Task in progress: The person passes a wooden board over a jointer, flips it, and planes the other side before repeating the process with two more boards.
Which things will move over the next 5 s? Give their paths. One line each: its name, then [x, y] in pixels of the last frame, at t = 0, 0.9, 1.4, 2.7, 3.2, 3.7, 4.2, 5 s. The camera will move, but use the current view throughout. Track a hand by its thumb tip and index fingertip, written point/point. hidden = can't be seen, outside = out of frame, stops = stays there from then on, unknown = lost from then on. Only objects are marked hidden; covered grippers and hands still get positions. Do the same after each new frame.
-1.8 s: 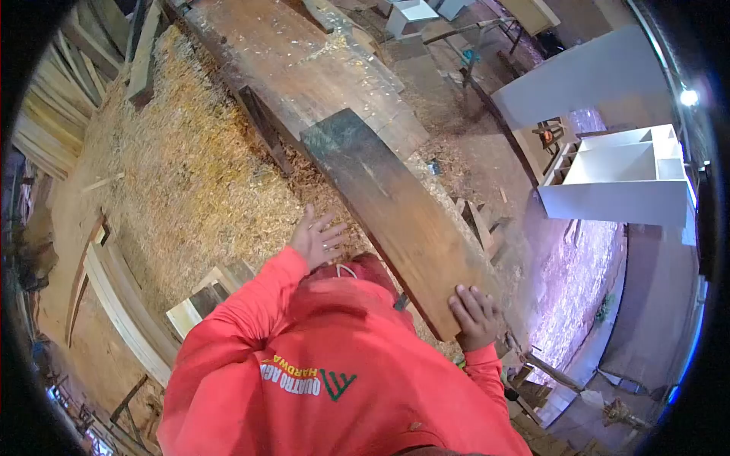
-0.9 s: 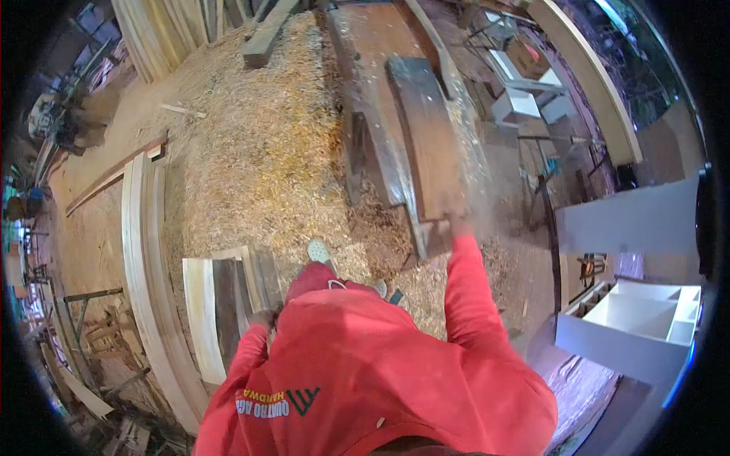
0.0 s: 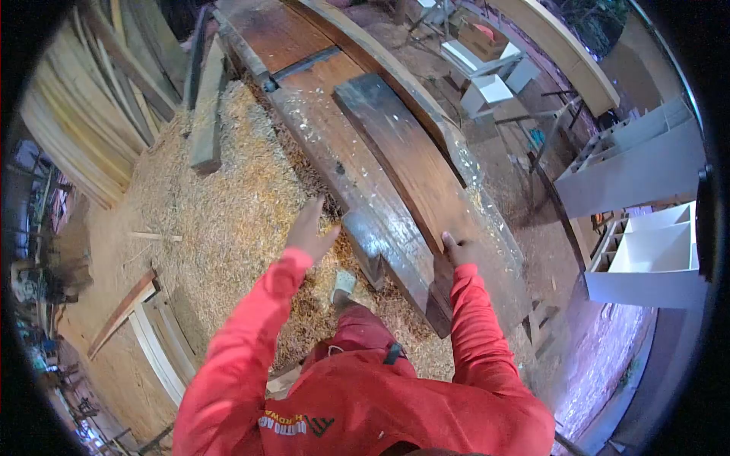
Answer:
wooden board with a knot and one dark end: [408, 157] [371, 90] [372, 93] hidden hidden hidden [241, 32] [297, 159]
left hand: [335, 231]/[318, 197] [369, 75]/[356, 61] [364, 75]/[354, 59] unknown
right hand: [442, 237]/[452, 247] [392, 141]/[398, 125] [396, 131]/[400, 121] unknown

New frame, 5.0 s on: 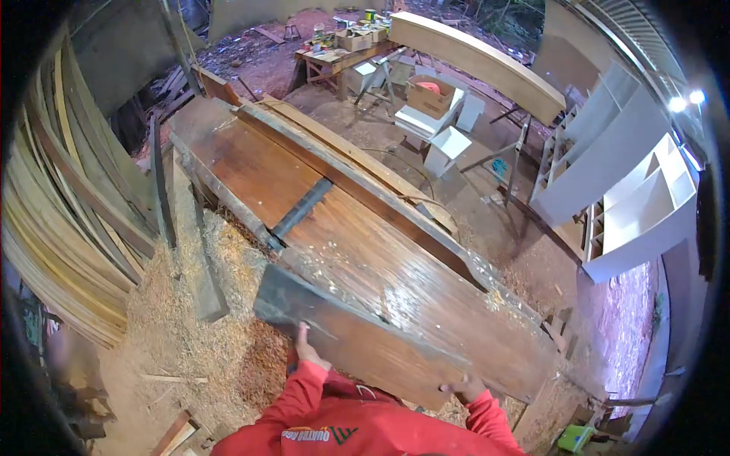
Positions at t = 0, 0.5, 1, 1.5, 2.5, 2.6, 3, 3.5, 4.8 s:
wooden board with a knot and one dark end: [359, 342] [427, 348] [428, 291] [421, 262] [379, 232] [376, 230] [369, 223] [348, 210] [313, 185]
left hand: [298, 322]/[318, 315] [406, 328]/[383, 347] [406, 269]/[389, 257] [398, 234]/[381, 222] [361, 209]/[347, 199] [361, 207]/[347, 198] [353, 201]/[338, 191] [337, 189]/[323, 180] [301, 164]/[290, 157]
right hand: [440, 387]/[444, 369] [483, 388]/[474, 383] [478, 335]/[485, 315] [457, 312]/[456, 290] [424, 268]/[426, 252] [424, 265]/[426, 249] [414, 258]/[416, 244] [398, 246]/[399, 231] [350, 211]/[351, 195]

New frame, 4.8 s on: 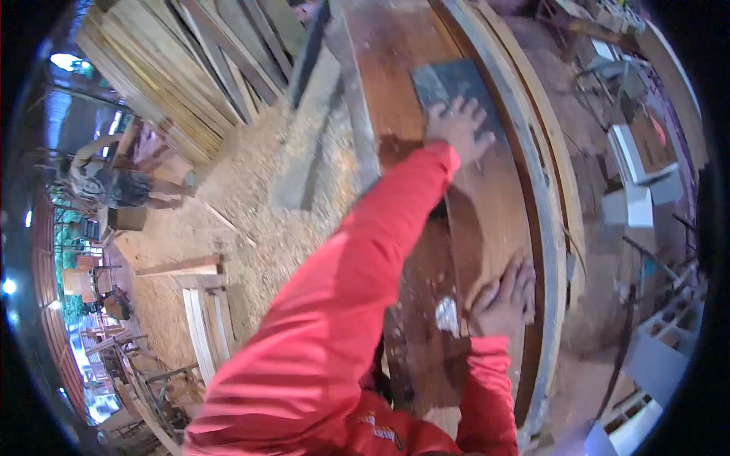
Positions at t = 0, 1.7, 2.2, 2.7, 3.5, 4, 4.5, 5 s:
wooden board with a knot and one dark end: [484, 192] hidden hidden [425, 80] [329, 64] [315, 257] [360, 374] [419, 373]

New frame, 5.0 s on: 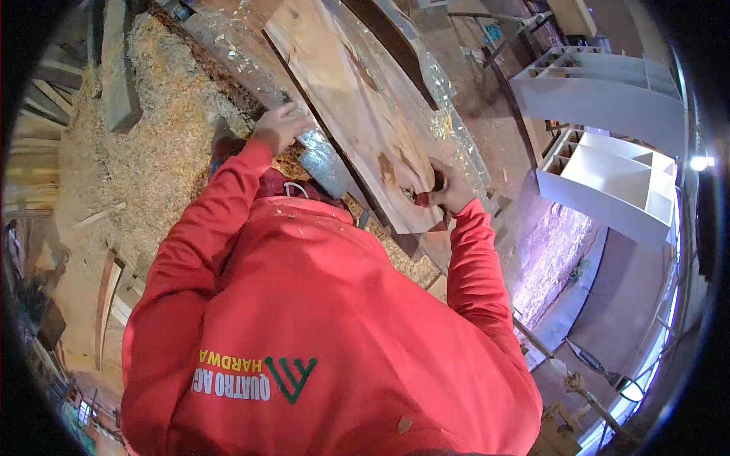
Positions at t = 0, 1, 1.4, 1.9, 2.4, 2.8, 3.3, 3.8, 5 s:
wooden board with a knot and one dark end: [354, 114] [370, 115] [368, 121] [391, 119] [401, 101] [395, 88] [368, 32] outside outside
left hand: [308, 118]/[298, 111] [311, 85]/[312, 92] [302, 101]/[297, 106] [347, 66]/[326, 42] [352, 92]/[346, 59] [349, 76]/[339, 43] [358, 16]/outside outside outside
right hand: [421, 199]/[416, 162] [423, 195]/[439, 164] [413, 200]/[425, 177] [443, 194]/[454, 159] [463, 189]/[468, 189] [437, 175]/[436, 190] [422, 117]/[429, 100] [377, 62]/[383, 35] outside

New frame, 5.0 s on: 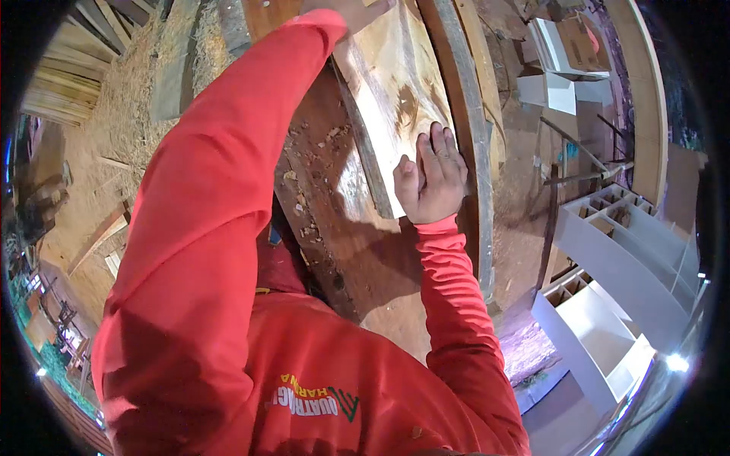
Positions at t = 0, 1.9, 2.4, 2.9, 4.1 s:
wooden board with a knot and one dark end: [394, 74] hidden hidden [356, 13] [433, 252]

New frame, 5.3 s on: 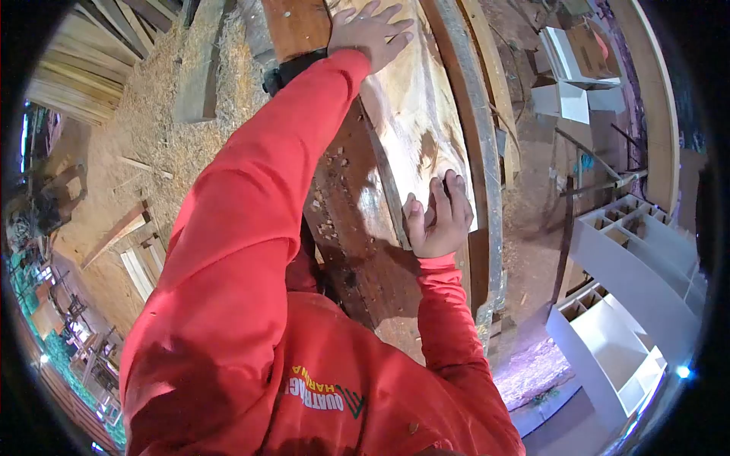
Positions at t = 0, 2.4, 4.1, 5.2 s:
wooden board with a knot and one dark end: [411, 97] hidden hidden outside

